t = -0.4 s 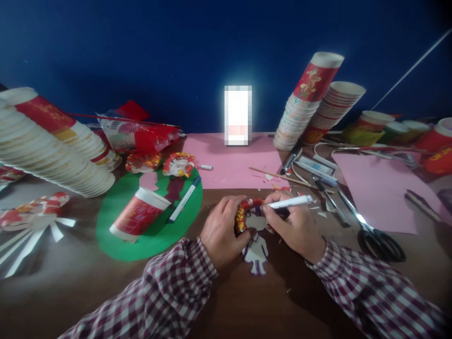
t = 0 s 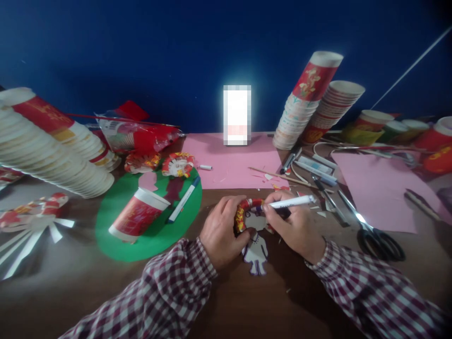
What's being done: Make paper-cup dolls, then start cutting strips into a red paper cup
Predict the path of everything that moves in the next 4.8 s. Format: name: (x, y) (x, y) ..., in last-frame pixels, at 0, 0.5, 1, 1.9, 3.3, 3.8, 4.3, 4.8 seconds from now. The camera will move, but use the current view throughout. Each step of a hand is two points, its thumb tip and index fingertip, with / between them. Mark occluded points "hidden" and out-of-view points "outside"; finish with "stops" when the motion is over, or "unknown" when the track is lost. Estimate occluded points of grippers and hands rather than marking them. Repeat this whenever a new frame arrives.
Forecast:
white acrylic marker with purple tip: (289, 202) (289, 203) (286, 203) (293, 201) (284, 206) (286, 205) (284, 204) (298, 199)
right hand: (267, 208)/(267, 208) (266, 208)/(268, 208) (266, 208)/(265, 208) (269, 205)/(270, 207) (264, 209)/(264, 208) (266, 209)/(266, 209) (265, 209)/(264, 208) (275, 202)/(276, 206)

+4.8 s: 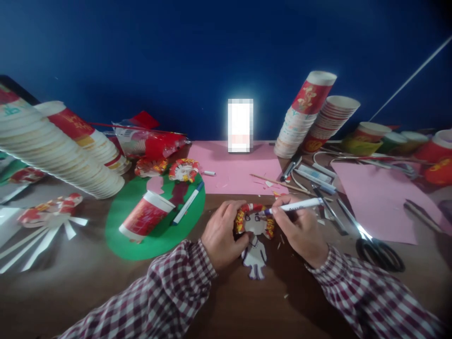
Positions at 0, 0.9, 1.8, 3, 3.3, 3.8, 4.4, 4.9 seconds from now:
white acrylic marker with purple tip: (296, 205) (291, 209) (300, 219) (293, 223) stops
right hand: (275, 208)/(275, 211) (270, 212)/(271, 213) (277, 218)/(275, 216) (271, 225)/(269, 223) (269, 224)/(268, 224) stops

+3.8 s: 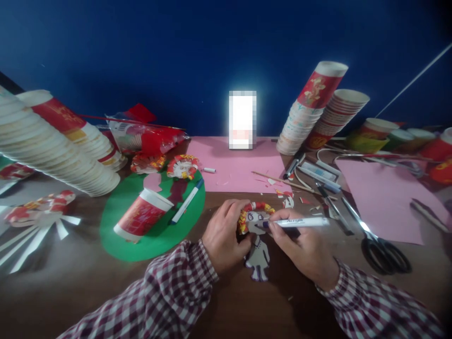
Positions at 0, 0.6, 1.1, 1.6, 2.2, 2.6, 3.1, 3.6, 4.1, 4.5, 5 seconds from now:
white acrylic marker with purple tip: (296, 223) (295, 223) (295, 222) (295, 221) (296, 222) (297, 222) (297, 220) (300, 219) (311, 218) (296, 223) (296, 223)
right hand: (274, 225)/(271, 225) (272, 224)/(270, 223) (272, 223)/(270, 222) (272, 224)/(270, 223) (272, 224)/(270, 223) (273, 225)/(271, 224) (274, 223)/(272, 225) (276, 222)/(275, 224) (283, 218)/(283, 220) (274, 225)/(271, 224) (273, 224)/(271, 223)

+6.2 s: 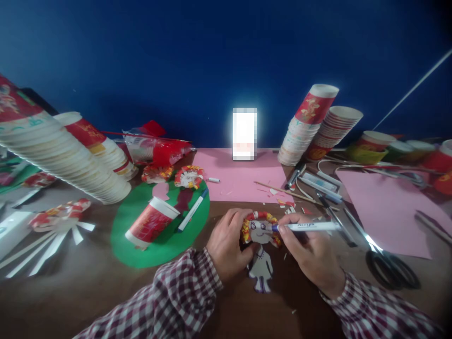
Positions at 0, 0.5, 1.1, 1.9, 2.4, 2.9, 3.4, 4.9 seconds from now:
white acrylic marker with purple tip: (307, 227) (307, 228) (306, 229) (305, 227) (299, 230) (299, 229) (292, 228) (294, 221)
right hand: (282, 226)/(281, 228) (282, 227)/(281, 228) (282, 229)/(281, 229) (281, 226)/(280, 227) (276, 235)/(272, 228) (277, 231)/(275, 226) (273, 233)/(270, 230) (276, 226)/(275, 224)

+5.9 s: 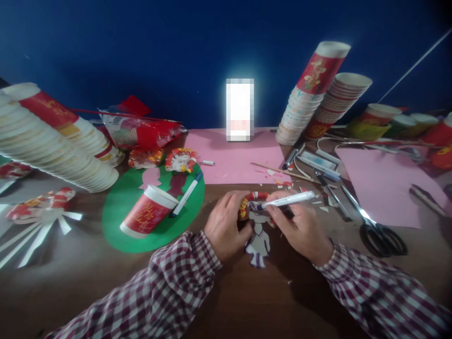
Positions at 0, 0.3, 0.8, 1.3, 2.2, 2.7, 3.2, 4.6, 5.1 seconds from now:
white acrylic marker with purple tip: (287, 200) (287, 200) (289, 200) (290, 200) (305, 195) (304, 194) (302, 194) (305, 193) (312, 194)
right hand: (270, 206)/(268, 204) (270, 206)/(267, 203) (270, 206)/(269, 204) (272, 206)/(270, 204) (284, 200)/(283, 203) (284, 201)/(283, 202) (282, 202)/(281, 203) (287, 201)/(285, 200) (289, 200)/(287, 200)

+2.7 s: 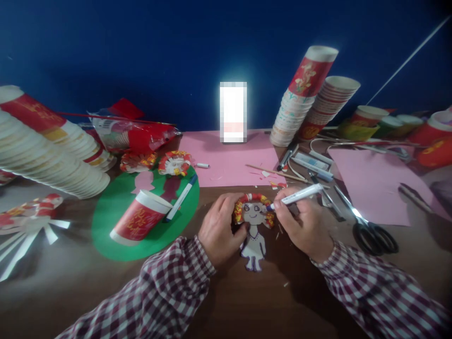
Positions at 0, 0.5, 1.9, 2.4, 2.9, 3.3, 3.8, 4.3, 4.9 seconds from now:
white acrylic marker with purple tip: (297, 196) (296, 196) (299, 195) (306, 196) (303, 199) (315, 207) (304, 212) (301, 194) (304, 191)
left hand: (242, 224)/(246, 196) (242, 224)/(246, 196) (242, 224)/(247, 196) (243, 223)/(246, 196) (244, 224)/(246, 196) (242, 223)/(245, 196) (245, 220)/(242, 193) (203, 194)/(217, 180) (211, 200)/(218, 190)
right hand: (278, 203)/(277, 204) (277, 204)/(275, 205) (281, 203)/(279, 203) (283, 202)/(282, 202) (281, 203)/(281, 204) (291, 200)/(285, 192) (286, 198)/(280, 190) (308, 188)/(296, 165) (307, 202)/(309, 183)

